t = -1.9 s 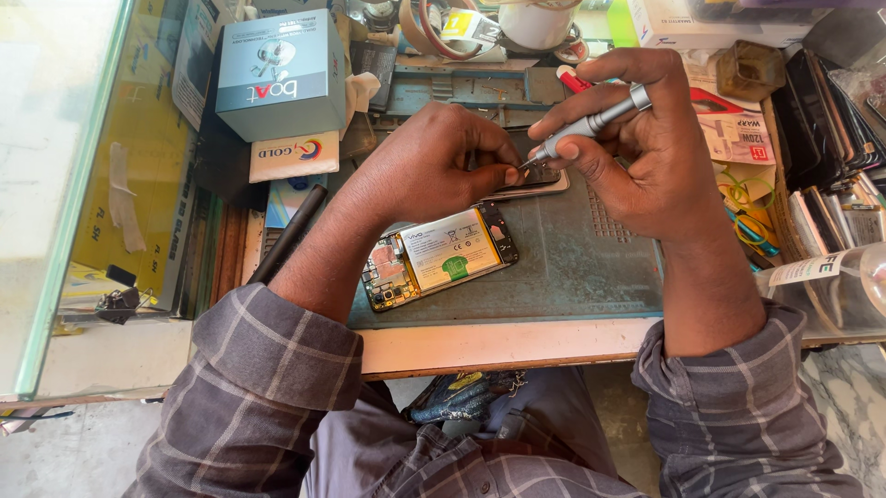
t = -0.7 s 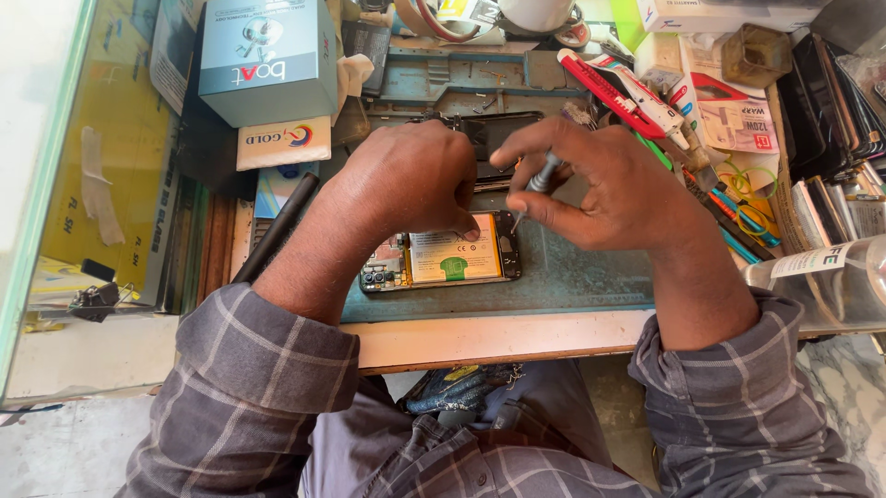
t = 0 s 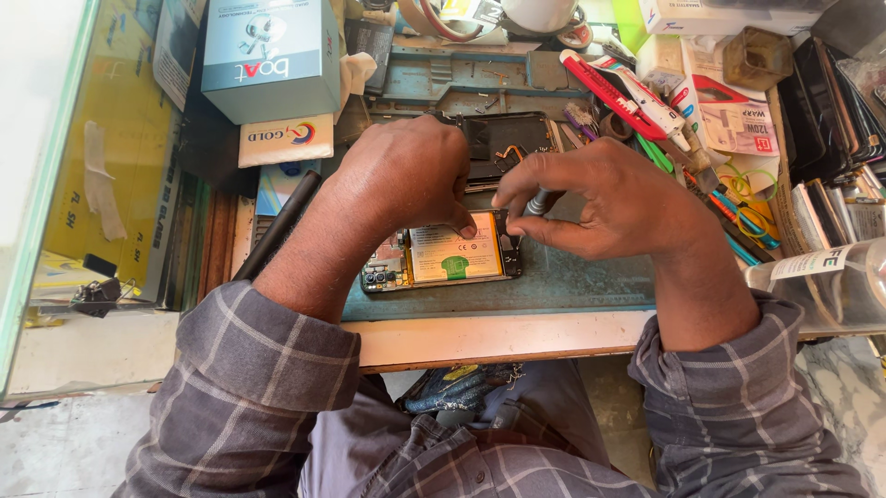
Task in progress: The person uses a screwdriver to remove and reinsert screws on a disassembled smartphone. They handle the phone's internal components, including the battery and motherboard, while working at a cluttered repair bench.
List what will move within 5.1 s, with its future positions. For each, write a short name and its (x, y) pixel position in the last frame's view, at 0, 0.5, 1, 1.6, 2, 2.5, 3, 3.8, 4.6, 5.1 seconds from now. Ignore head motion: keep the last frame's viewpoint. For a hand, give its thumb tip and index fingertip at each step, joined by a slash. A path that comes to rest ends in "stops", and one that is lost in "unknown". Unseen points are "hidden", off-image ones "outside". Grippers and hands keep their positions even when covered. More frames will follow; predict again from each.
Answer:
right hand: (518, 234)/(505, 200) (529, 247)/(516, 223) (517, 245)/(501, 199) (548, 252)/(528, 208) (532, 257)/(501, 202) (514, 248)/(497, 207) (528, 258)/(510, 202) (546, 248)/(510, 222) (526, 246)/(498, 217) (526, 237)/(508, 211)

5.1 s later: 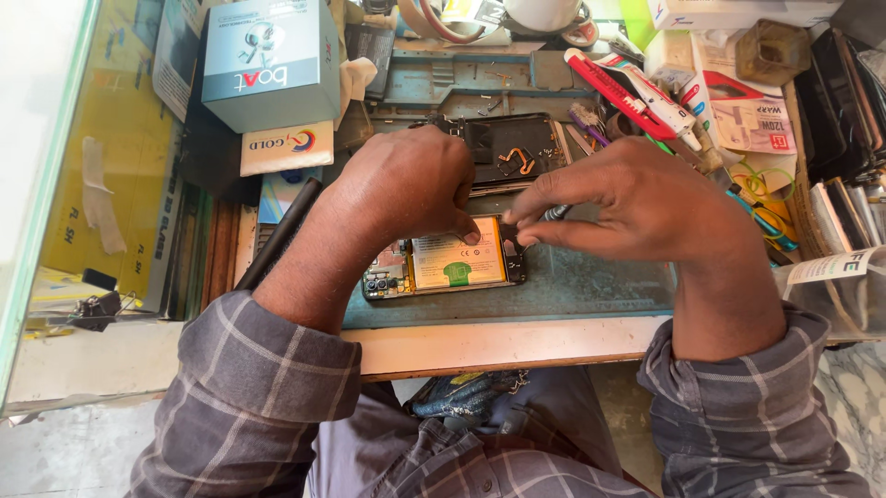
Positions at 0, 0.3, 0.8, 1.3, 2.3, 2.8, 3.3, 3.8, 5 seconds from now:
silver precision screwdriver: (555, 213) (551, 220) (555, 217) (551, 222) (550, 221) (562, 186) (575, 175) (596, 156) (588, 161)
left hand: (466, 243)/(448, 210) (468, 243)/(448, 207) (467, 241)/(450, 209) (470, 244)/(450, 209) (471, 245)/(451, 210) (474, 243)/(465, 207) (504, 223)/(500, 209) (504, 204)/(508, 199) (502, 191)/(515, 183)
right hand: (532, 242)/(514, 216) (536, 257)/(512, 225) (533, 256)/(511, 214) (530, 259)/(506, 223) (532, 258)/(510, 221) (536, 220)/(524, 169) (535, 208)/(533, 144) (552, 182)/(575, 120) (546, 187)/(563, 124)

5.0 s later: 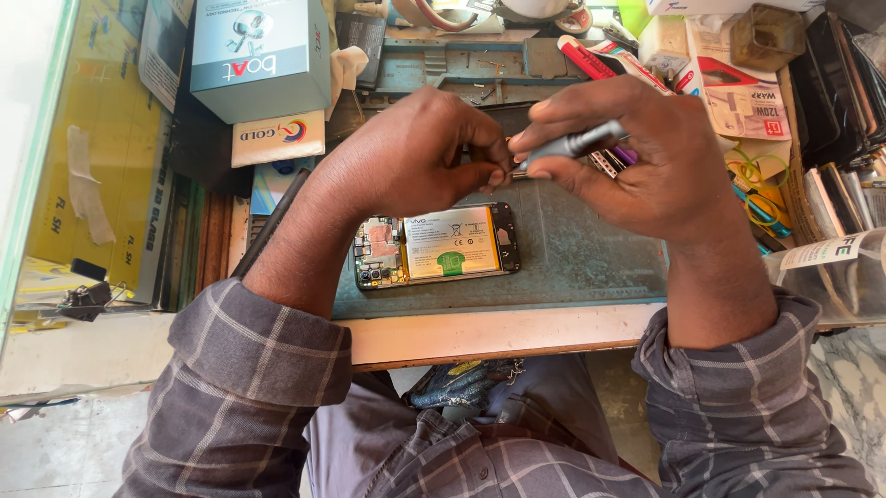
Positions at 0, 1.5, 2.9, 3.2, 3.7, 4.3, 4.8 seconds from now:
silver precision screwdriver: (573, 144) (589, 130) (579, 134) (568, 139) (543, 158) (531, 178) (530, 180)
left hand: (491, 179)/(503, 170) (497, 162)/(502, 168) (499, 162)/(509, 169) (484, 168)/(484, 163) (461, 216)/(455, 195) stops
right hand: (533, 171)/(547, 106) (545, 144)/(578, 91) (534, 159)/(563, 82) (526, 162)/(535, 97) (511, 186)/(495, 129) (507, 205)/(485, 155) (506, 209)/(483, 158)

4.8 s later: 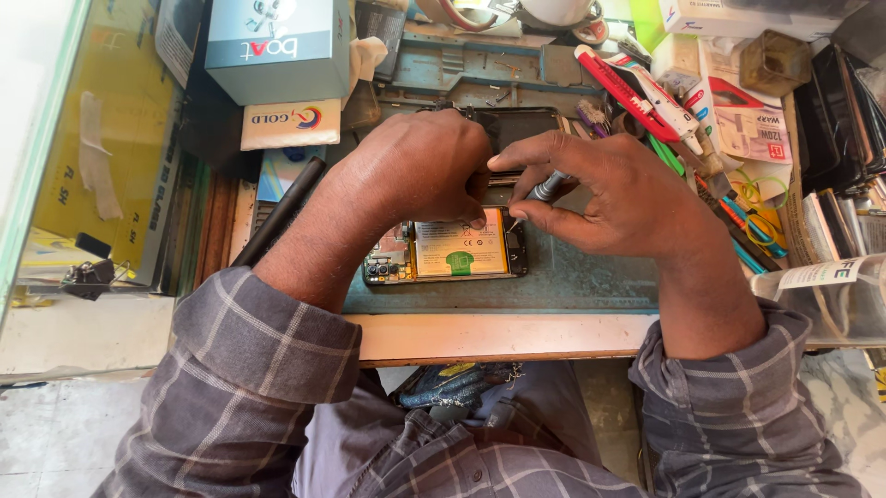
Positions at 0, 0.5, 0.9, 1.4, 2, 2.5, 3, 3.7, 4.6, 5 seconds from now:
silver precision screwdriver: (548, 187) (539, 193) (536, 193) (544, 191) (540, 190) (544, 193) (542, 196) (543, 200) (542, 200) (607, 128)
opened smartphone with exposed battery: (446, 246) (445, 245) (445, 247) (448, 247) (447, 244) (446, 243) (449, 245) (455, 246) (459, 246) (467, 245)
left hand: (474, 218)/(469, 192) (473, 225)/(469, 193) (473, 226)/(464, 194) (471, 220)/(468, 194) (473, 218)/(467, 193) (475, 224)/(467, 194) (473, 214)/(469, 191) (472, 215)/(471, 194) (475, 215)/(471, 189) (491, 214)/(496, 211)
right hand: (521, 214)/(503, 161) (517, 222)/(495, 177) (526, 226)/(504, 170) (512, 227)/(511, 174) (526, 225)/(510, 169) (514, 226)/(515, 177) (521, 231)/(507, 187) (522, 231)/(510, 191) (518, 230)/(510, 179) (561, 142)/(594, 86)

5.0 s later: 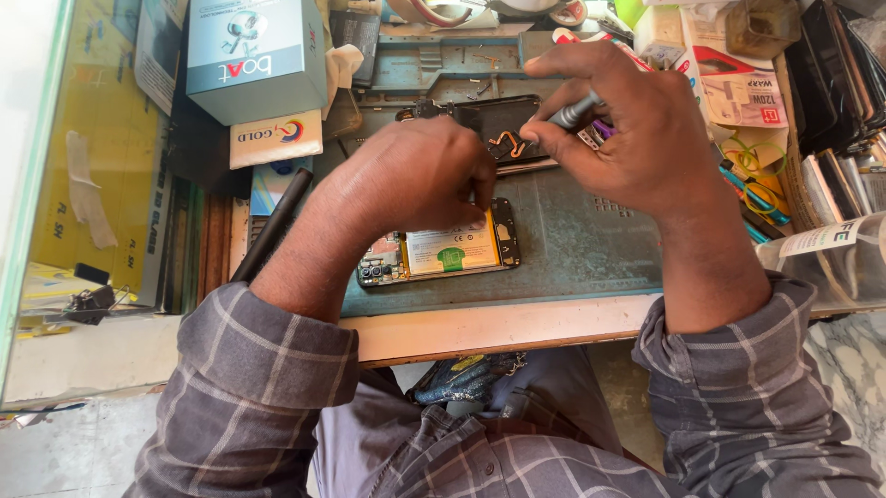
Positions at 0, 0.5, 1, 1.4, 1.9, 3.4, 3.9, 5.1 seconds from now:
silver precision screwdriver: (569, 115) (558, 132) (554, 137) (551, 149) (549, 148) (633, 98) (607, 108) (582, 107)
left hand: (471, 210)/(476, 206) (494, 244)/(502, 238) (495, 252)/(497, 241) (491, 241)/(499, 239) (498, 244)/(500, 240) (506, 118)/(498, 129) (504, 118)/(503, 130) (493, 121)/(497, 133)
right hand: (528, 132)/(550, 74) (515, 150)/(521, 88) (513, 158)/(519, 93) (520, 163)/(511, 116) (519, 166)/(510, 118) (588, 98)/(653, 45) (561, 118)/(619, 63) (545, 124)/(592, 51)

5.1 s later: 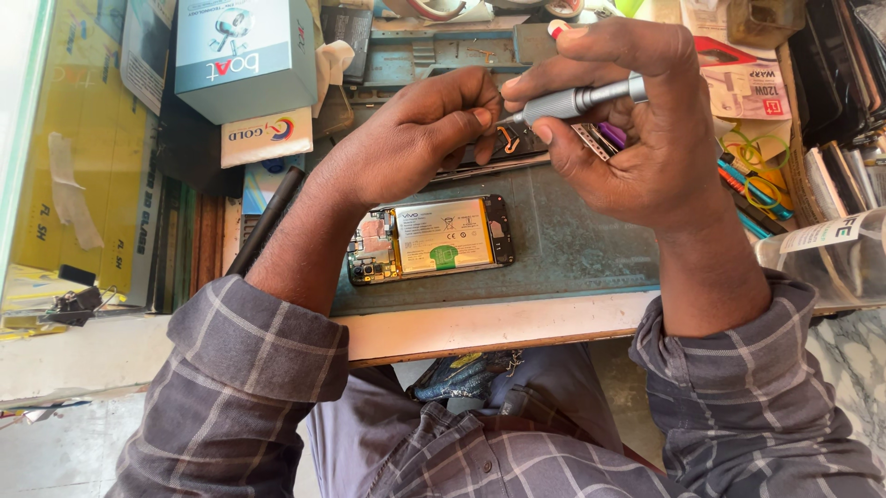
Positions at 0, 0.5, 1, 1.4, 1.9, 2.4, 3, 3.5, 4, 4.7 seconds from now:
silver precision screwdriver: (572, 102) (552, 122) (505, 149) stops
left hand: (484, 118)/(489, 130) (486, 134)/(491, 150) (447, 201)/(447, 192) stops
right hand: (535, 120)/(580, 45) (518, 135)/(550, 59) (490, 177)/(463, 113) (486, 179)/(461, 116) (480, 186)/(457, 134) (475, 181)/(469, 134) (482, 182)/(492, 125) (479, 180)/(477, 130) (478, 181)/(472, 128) (482, 180)/(480, 130)

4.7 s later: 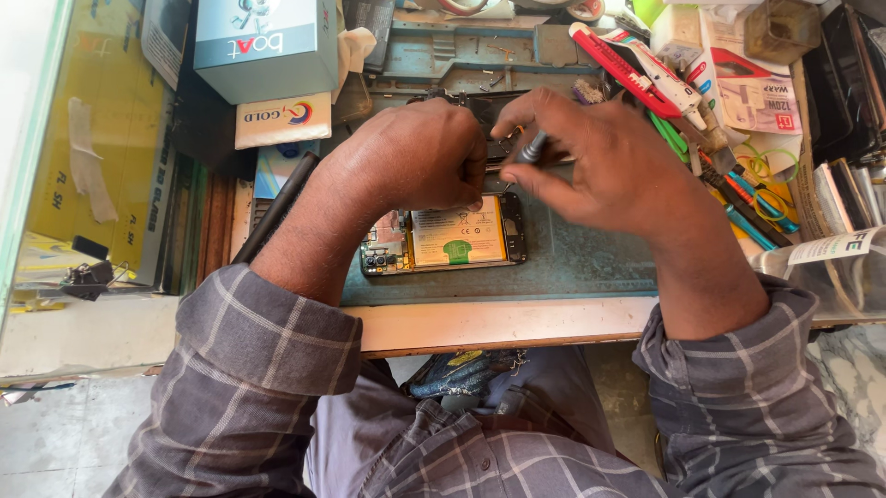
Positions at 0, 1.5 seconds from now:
right hand: (506, 177)/(508, 126) (506, 182)/(488, 116)

